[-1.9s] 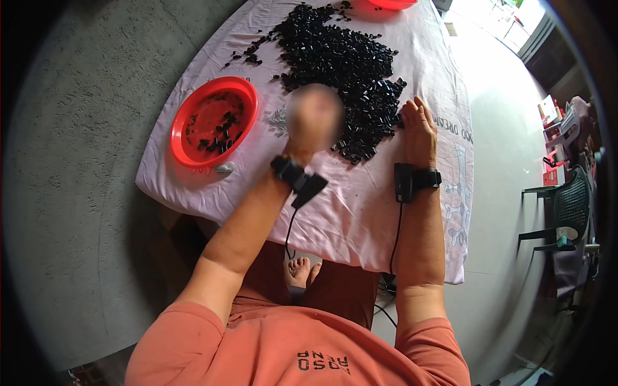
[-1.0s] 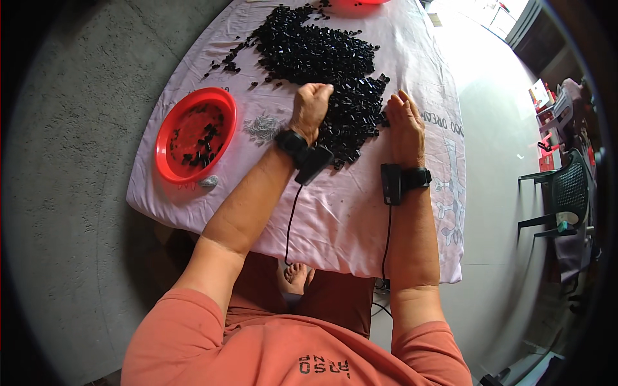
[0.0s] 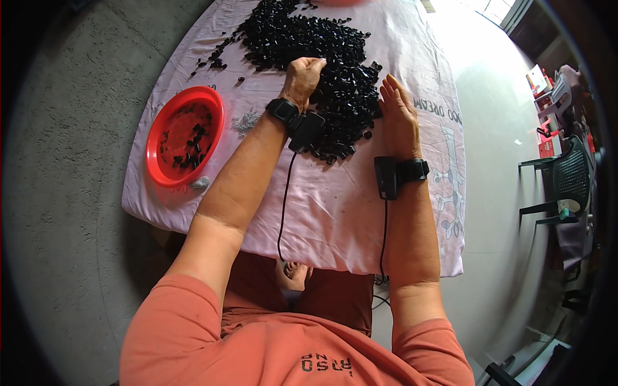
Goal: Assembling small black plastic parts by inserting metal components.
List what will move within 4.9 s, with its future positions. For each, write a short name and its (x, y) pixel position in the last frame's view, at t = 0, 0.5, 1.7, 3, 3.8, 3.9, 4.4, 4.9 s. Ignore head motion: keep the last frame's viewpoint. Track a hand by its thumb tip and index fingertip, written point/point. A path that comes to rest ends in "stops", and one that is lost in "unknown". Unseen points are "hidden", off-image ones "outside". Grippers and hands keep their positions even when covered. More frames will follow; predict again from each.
small grey wrapped tool: (200, 183) (200, 183) (200, 183) (200, 183) (204, 179) (205, 180) (206, 172) (223, 161)
small heap of black plastic parts: (343, 121) (346, 129) (329, 137) stops
left hand: (324, 60)/(325, 63) (355, 87)/(358, 89) (201, 164)/(198, 147) (183, 165)/(174, 150) (200, 185)/(198, 176) (202, 185)/(199, 176) (206, 177)/(203, 179) (220, 163)/(217, 165)
right hand: (397, 90)/(388, 78) (375, 98)/(363, 89) (409, 89)/(386, 81) (413, 91)/(389, 80) (417, 87)/(392, 77) (416, 88)/(391, 77) stops

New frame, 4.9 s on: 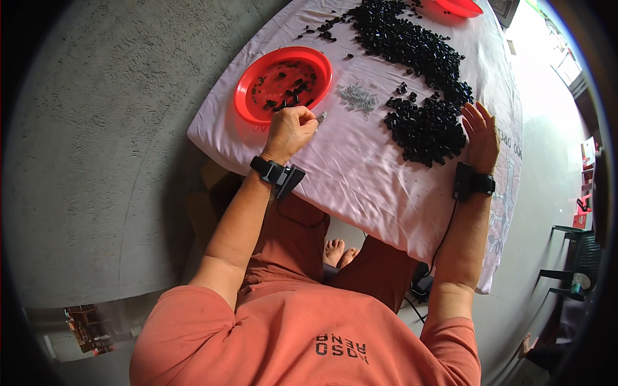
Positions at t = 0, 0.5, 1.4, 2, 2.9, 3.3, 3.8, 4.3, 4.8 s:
small grey wrapped tool: (320, 119) (256, 108) (306, 121) (313, 124) stops
small black plastic part: hidden hidden hidden hidden hidden (488, 135) (473, 127) (428, 126) (422, 134)
left hand: (317, 119)/(312, 120) (255, 104)/(254, 104) (318, 117)/(318, 114) (379, 118)/(383, 115) (393, 126)/(396, 121) (401, 146)/(409, 142) (404, 147)/(410, 143) (415, 129)/(422, 124) (413, 126)/(416, 123)
right hand: (494, 117)/(476, 102) (494, 118)/(476, 103) (492, 117)/(475, 102) (497, 119)/(481, 105) (503, 128)/(499, 119) (488, 138)/(488, 132) (477, 129)/(477, 123) (435, 131)/(435, 125) (427, 140)/(425, 131)

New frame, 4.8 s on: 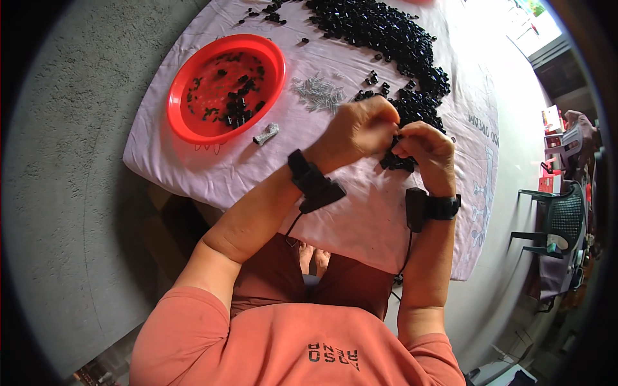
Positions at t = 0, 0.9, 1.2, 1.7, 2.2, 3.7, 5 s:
small black plastic part: (399, 133) (444, 115) (436, 117) (431, 113) (405, 122) (398, 126) (400, 125)
thin metal pin: hidden hidden hidden (395, 108) (399, 116) (398, 124) (401, 124)
left hand: (390, 125)/(394, 122) (336, 118)/(334, 115) (373, 143)/(372, 141) (391, 111)/(390, 114) (392, 115)/(399, 116) (392, 123)/(395, 123) (400, 127)/(402, 120)
right hand: (405, 140)/(403, 130) (444, 120)/(441, 111) (435, 122)/(434, 112) (435, 120)/(432, 109) (411, 127)/(406, 117) (403, 131)/(397, 123) (405, 131)/(401, 126)

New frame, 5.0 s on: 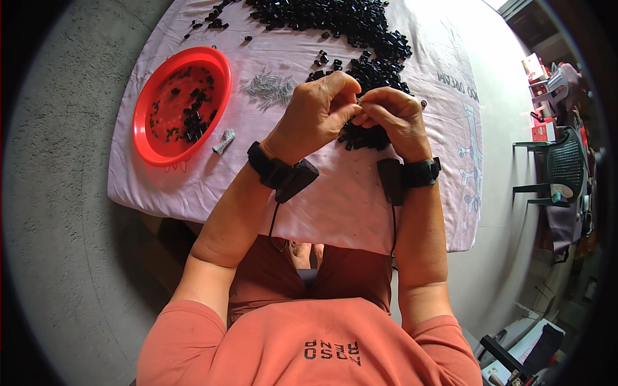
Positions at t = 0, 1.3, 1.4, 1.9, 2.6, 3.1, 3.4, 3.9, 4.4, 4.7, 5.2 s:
small black plastic part: (359, 100) (381, 87) (380, 86) (370, 93) (364, 95) (359, 95) stops
small black plastic part: hidden (349, 117) (350, 117) (351, 91) (350, 89) (355, 93) stops
left hand: (356, 102)/(357, 95) (345, 121)/(346, 112) (345, 120)/(346, 112) (342, 95)/(355, 92) (346, 87)/(349, 88) (350, 87)/(353, 84) (352, 88)/(353, 87) (351, 89)/(353, 89) (349, 92)/(352, 89) stops
right hand: (366, 105)/(360, 101) (386, 88)/(378, 86) (386, 89)/(378, 87) (377, 94)/(369, 90) (370, 97)/(363, 94) (368, 99)/(360, 94) (365, 99)/(359, 95) (361, 101)/(357, 94) stops

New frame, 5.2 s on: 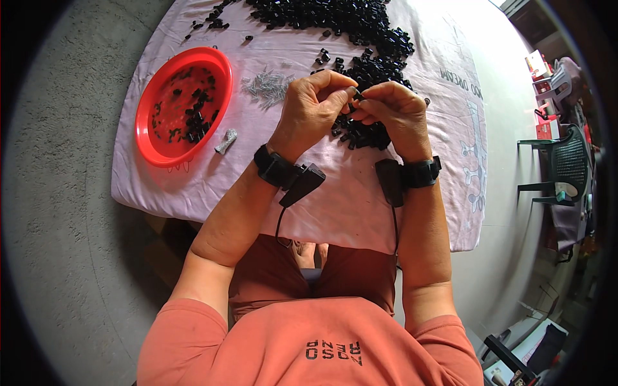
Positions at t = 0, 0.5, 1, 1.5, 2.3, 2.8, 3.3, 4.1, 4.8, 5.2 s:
left hand: (349, 91)/(355, 88) (353, 89)/(357, 87) (352, 88)/(356, 87) (353, 90)/(356, 89) (352, 93)/(357, 89) (355, 104)/(362, 82) (358, 104)/(364, 83) (356, 102)/(358, 81) stops
right hand: (363, 101)/(362, 94) (366, 99)/(364, 94) (367, 98)/(366, 96) (367, 98)/(365, 95) (365, 99)/(363, 96) (367, 98)/(369, 95) (369, 93)/(369, 86) (385, 85)/(380, 72) (372, 97)/(367, 91) (365, 99)/(364, 93)

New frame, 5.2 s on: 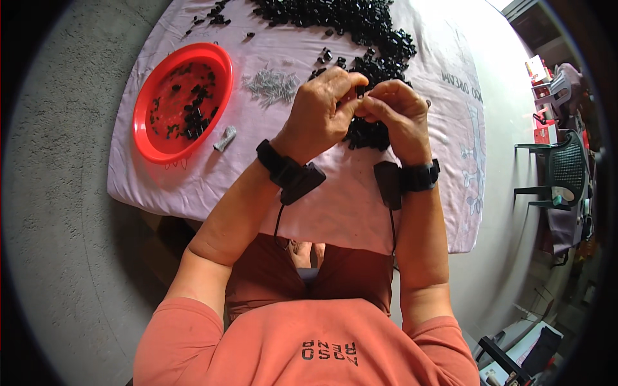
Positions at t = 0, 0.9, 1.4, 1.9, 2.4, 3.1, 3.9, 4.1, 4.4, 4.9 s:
small black plastic part: (360, 91) (359, 96) (359, 97) (357, 98) (334, 80) hidden hidden hidden hidden hidden
small black plastic part: (359, 90) (357, 96) (358, 96) (356, 97) (334, 80) hidden hidden hidden hidden hidden
small black plastic part: hidden hidden hidden hidden hidden (380, 88) (385, 85) (375, 89) (359, 101) (371, 91)
left hand: (356, 102)/(364, 84) (357, 106)/(364, 87) (359, 108)/(361, 88) (357, 105)/(364, 88) (345, 84)/(345, 79) (336, 97)/(330, 94) (339, 104)/(341, 100) (341, 99)/(343, 97) (349, 98)/(354, 99) (298, 73)/(300, 75)
right hand: (368, 100)/(367, 95) (369, 103)/(369, 93) (369, 99)/(368, 90) (363, 105)/(361, 84) (396, 84)/(391, 74) (384, 91)/(380, 82) (386, 91)/(382, 82) (378, 96)/(376, 86) (363, 107)/(364, 95) (374, 95)/(368, 88)

